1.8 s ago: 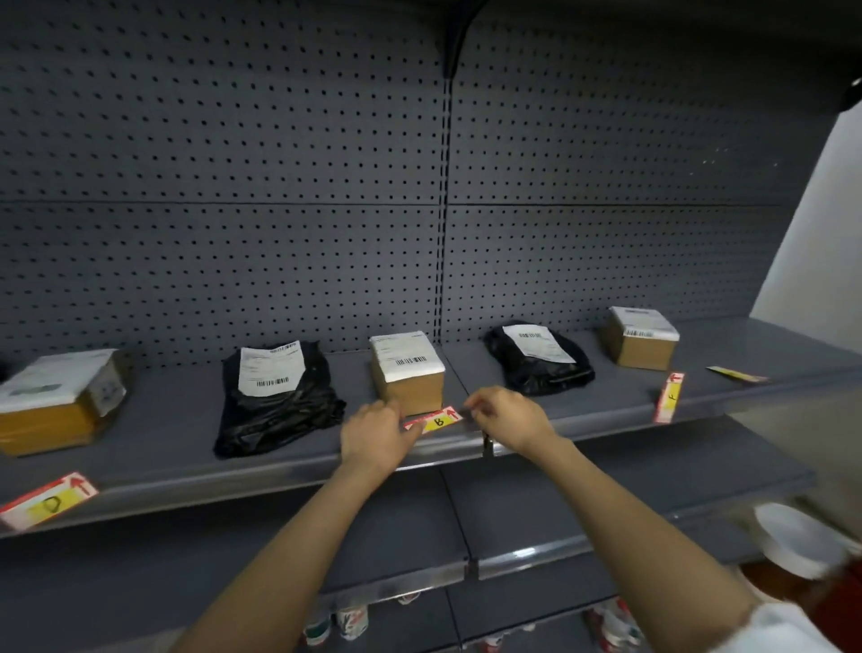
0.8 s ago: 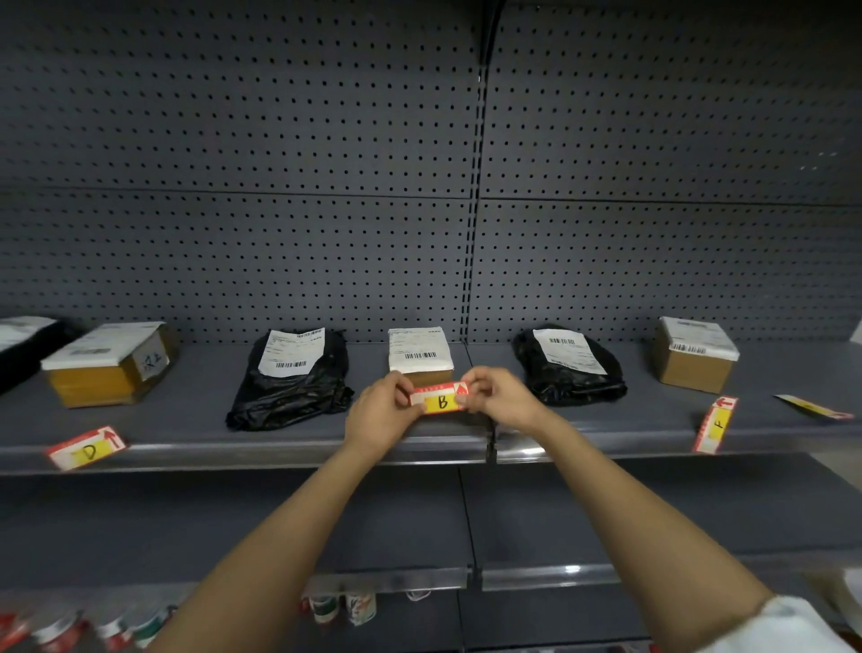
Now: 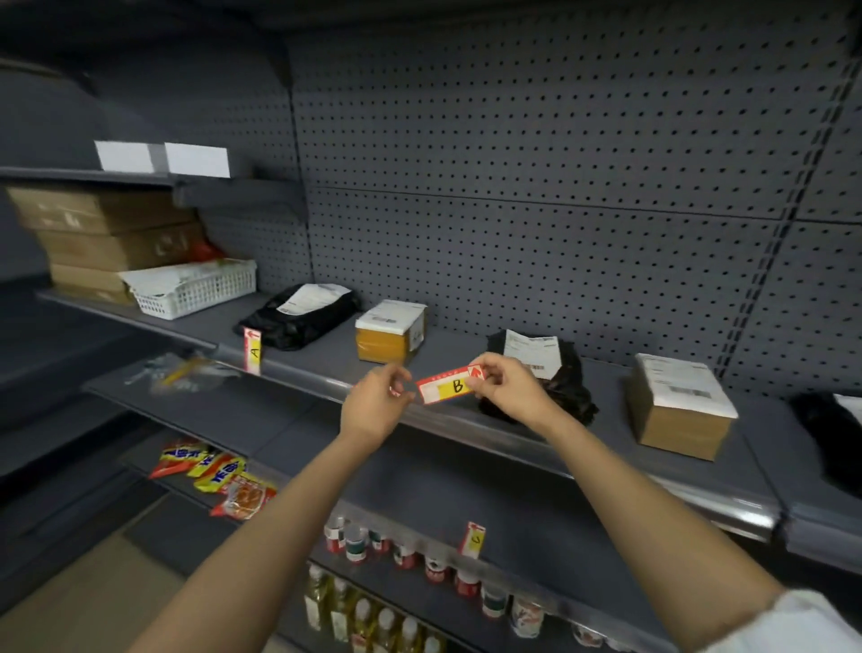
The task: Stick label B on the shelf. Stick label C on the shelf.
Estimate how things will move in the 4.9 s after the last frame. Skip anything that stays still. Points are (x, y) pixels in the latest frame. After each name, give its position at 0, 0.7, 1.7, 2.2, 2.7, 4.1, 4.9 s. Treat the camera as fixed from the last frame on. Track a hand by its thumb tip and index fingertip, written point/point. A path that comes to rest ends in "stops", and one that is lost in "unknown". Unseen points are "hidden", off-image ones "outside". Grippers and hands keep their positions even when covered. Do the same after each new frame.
red and yellow label B: (450, 384) (422, 372) (387, 381) (371, 386) stops
red and yellow label D: (379, 395) (385, 396) (399, 368) (613, 433) (748, 491) (727, 489) (727, 489)
left hand: (413, 393)/(410, 384) (383, 384)/(383, 386) (384, 361)/(389, 358) (571, 445)/(566, 428) (672, 513)/(684, 481) (446, 538)/(440, 526) (462, 556)/(462, 561)
right hand: (466, 383)/(466, 381) (433, 368)/(433, 367) (395, 383)/(408, 363) (632, 431)/(634, 431) (778, 487)/(777, 488) (506, 529)/(501, 528) (492, 560)/(486, 544)

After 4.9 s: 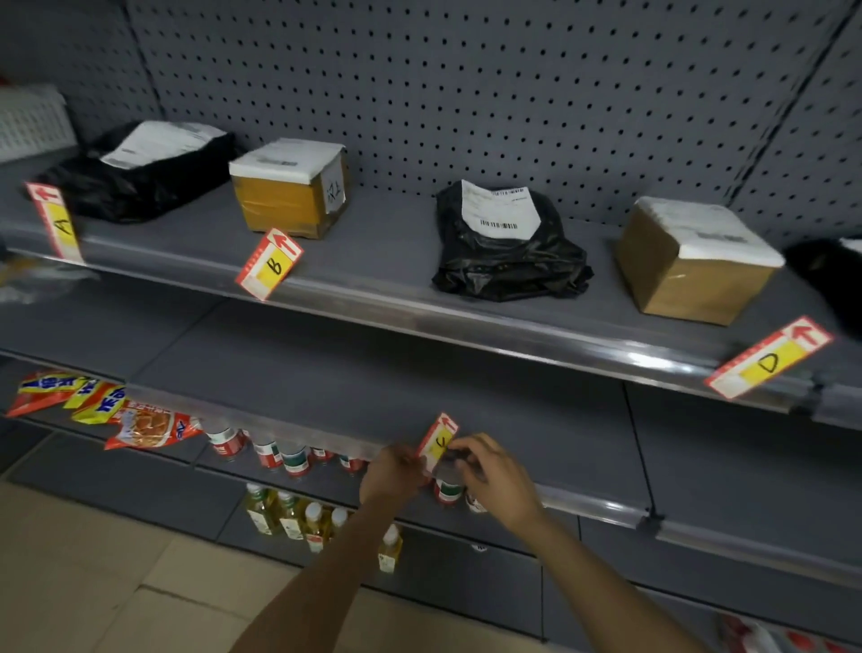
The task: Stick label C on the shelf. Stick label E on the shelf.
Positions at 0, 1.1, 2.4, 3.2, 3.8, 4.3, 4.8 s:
red and yellow label C: (436, 443) (545, 302) (516, 317) (524, 319) stops
left hand: (421, 462)/(422, 466) (464, 341)/(467, 322) (502, 332)/(507, 301) outside outside outside outside
right hand: (457, 463)/(449, 446) (585, 301)/(584, 303) (546, 311)/(550, 287) outside outside outside outside

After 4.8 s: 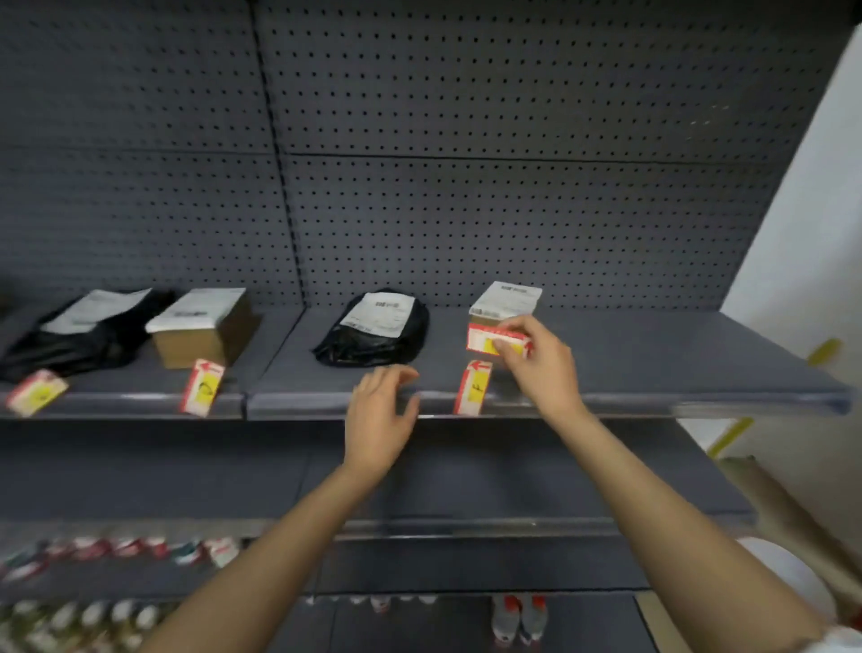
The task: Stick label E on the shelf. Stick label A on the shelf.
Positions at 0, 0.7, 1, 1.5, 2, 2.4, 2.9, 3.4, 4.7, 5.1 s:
red and yellow label E: (497, 341) (353, 381) (362, 373) (347, 384) stops
red and yellow label F: (473, 386) (473, 386) (473, 386) (473, 386) (473, 386) (472, 388) (524, 388) (524, 390) hidden hidden
left hand: (415, 400)/(414, 379) (309, 428)/(309, 396) (319, 425)/(320, 393) (313, 422)/(309, 418) (396, 415)/(391, 412) (445, 401)/(448, 385) (473, 402)/(476, 388) (326, 435)/(323, 425) outside outside
right hand: (496, 344)/(497, 331) (361, 383)/(351, 355) (367, 371)/(365, 351) (352, 378)/(352, 361) (453, 353)/(474, 329) (483, 379)/(487, 379) (539, 377)/(542, 372) (393, 376)/(382, 359) outside outside

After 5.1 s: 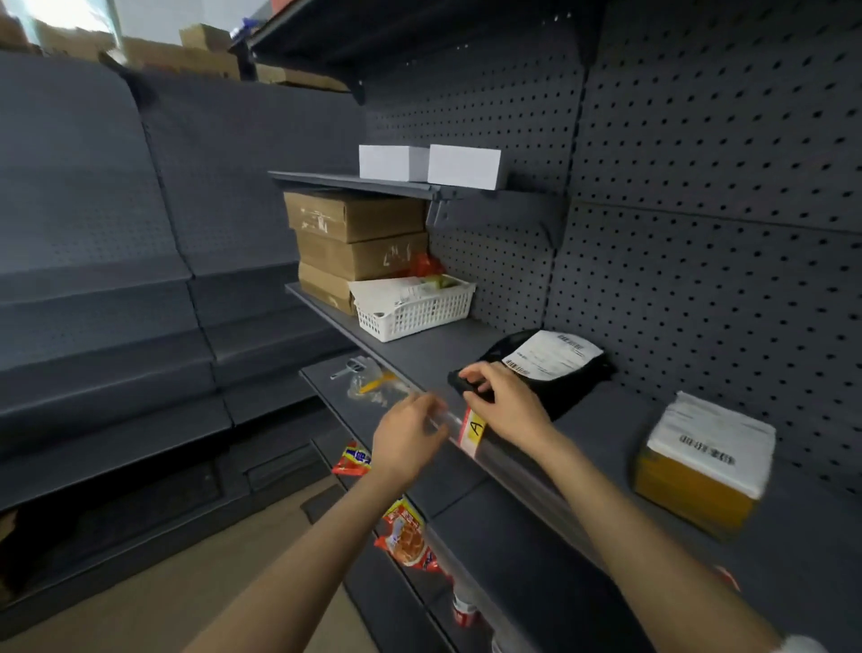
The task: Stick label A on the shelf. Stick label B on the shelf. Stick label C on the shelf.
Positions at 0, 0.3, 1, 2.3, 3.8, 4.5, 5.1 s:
red and yellow label B: (727, 578) (727, 578) (727, 578) (683, 588) (627, 572) stops
left hand: (443, 424)/(445, 409) (467, 417)/(470, 416) (450, 413)/(457, 411) (613, 552)/(628, 531) (683, 637)/(716, 630) outside outside
right hand: (467, 397)/(462, 380) (466, 404)/(462, 401) (480, 432)/(474, 427) (701, 589)/(713, 557) outside outside outside

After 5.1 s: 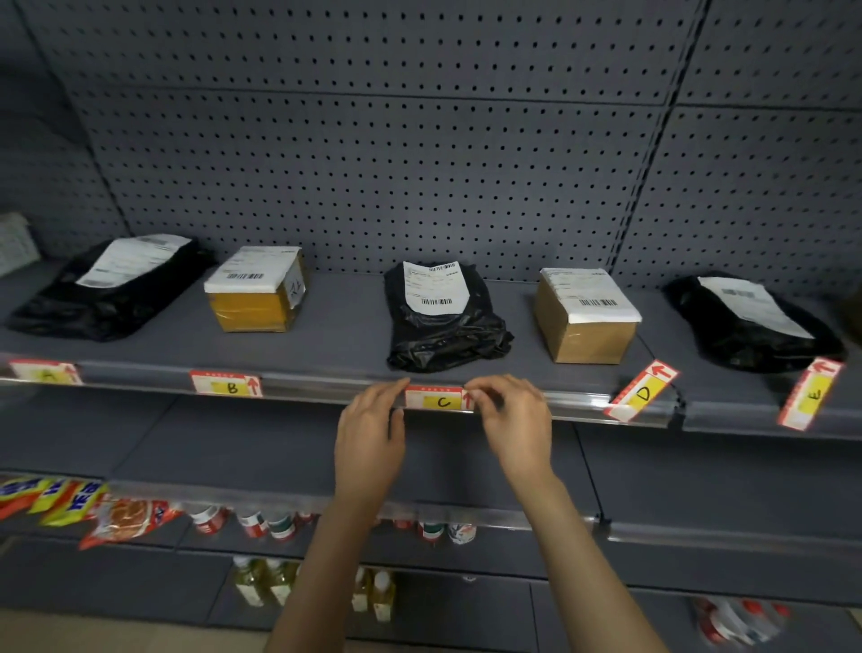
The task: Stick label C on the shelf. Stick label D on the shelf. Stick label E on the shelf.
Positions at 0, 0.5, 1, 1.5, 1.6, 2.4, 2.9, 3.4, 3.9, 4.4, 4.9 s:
red and yellow label D: (641, 390) (641, 390) (641, 390) (639, 390) (641, 395) (600, 411) (593, 410) stops
red and yellow label E: (810, 393) (810, 393) (810, 393) (810, 393) (810, 393) (810, 393) (810, 393) (818, 399) (798, 412) (805, 416) (819, 422)
left hand: (393, 409)/(405, 376) (397, 413)/(404, 382) (535, 408)/(544, 377) (629, 406)/(630, 379) (627, 405)/(628, 380) (577, 421)/(595, 394) (714, 413)/(720, 374) (818, 424)/(813, 386) (798, 437)/(796, 403) (789, 424)/(793, 402) (790, 426)/(800, 407)
right hand: (474, 393)/(467, 388) (465, 400)/(463, 386) (587, 409)/(593, 388) (663, 389)/(658, 355) (675, 377)/(670, 365) (652, 415)/(643, 401) (775, 406)/(785, 364) outside (846, 416)/(844, 412) (848, 419)/(842, 394) outside

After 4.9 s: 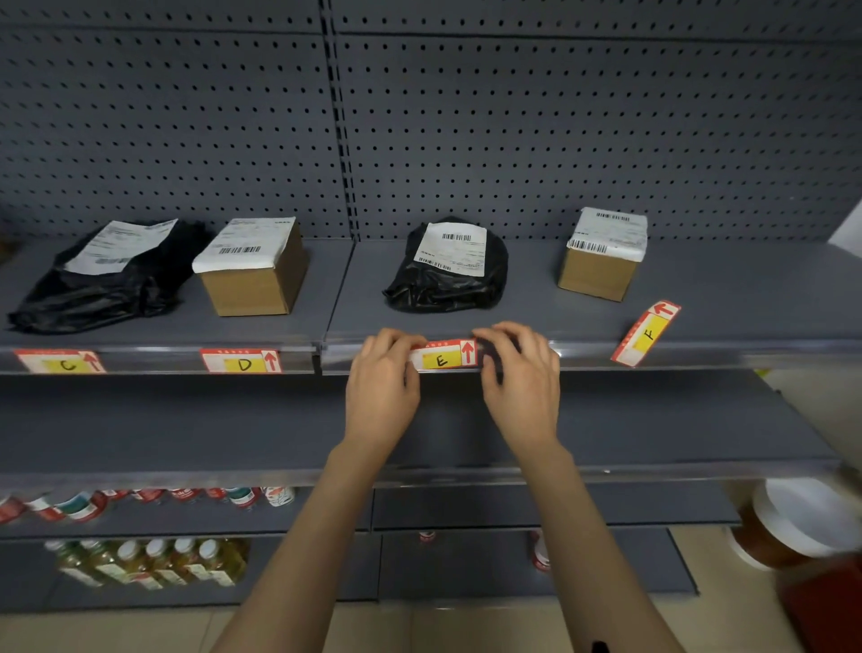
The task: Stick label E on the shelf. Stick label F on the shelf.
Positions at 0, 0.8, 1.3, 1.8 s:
red and yellow label F: (645, 333) (645, 333) (658, 353) (627, 355)
left hand: (408, 361)/(421, 341) (624, 367)/(625, 326) (637, 385)/(633, 344) (609, 372)/(617, 344)
right hand: (491, 360)/(481, 334) (664, 349)/(660, 296) (704, 342)/(697, 340) (661, 349)/(657, 342)

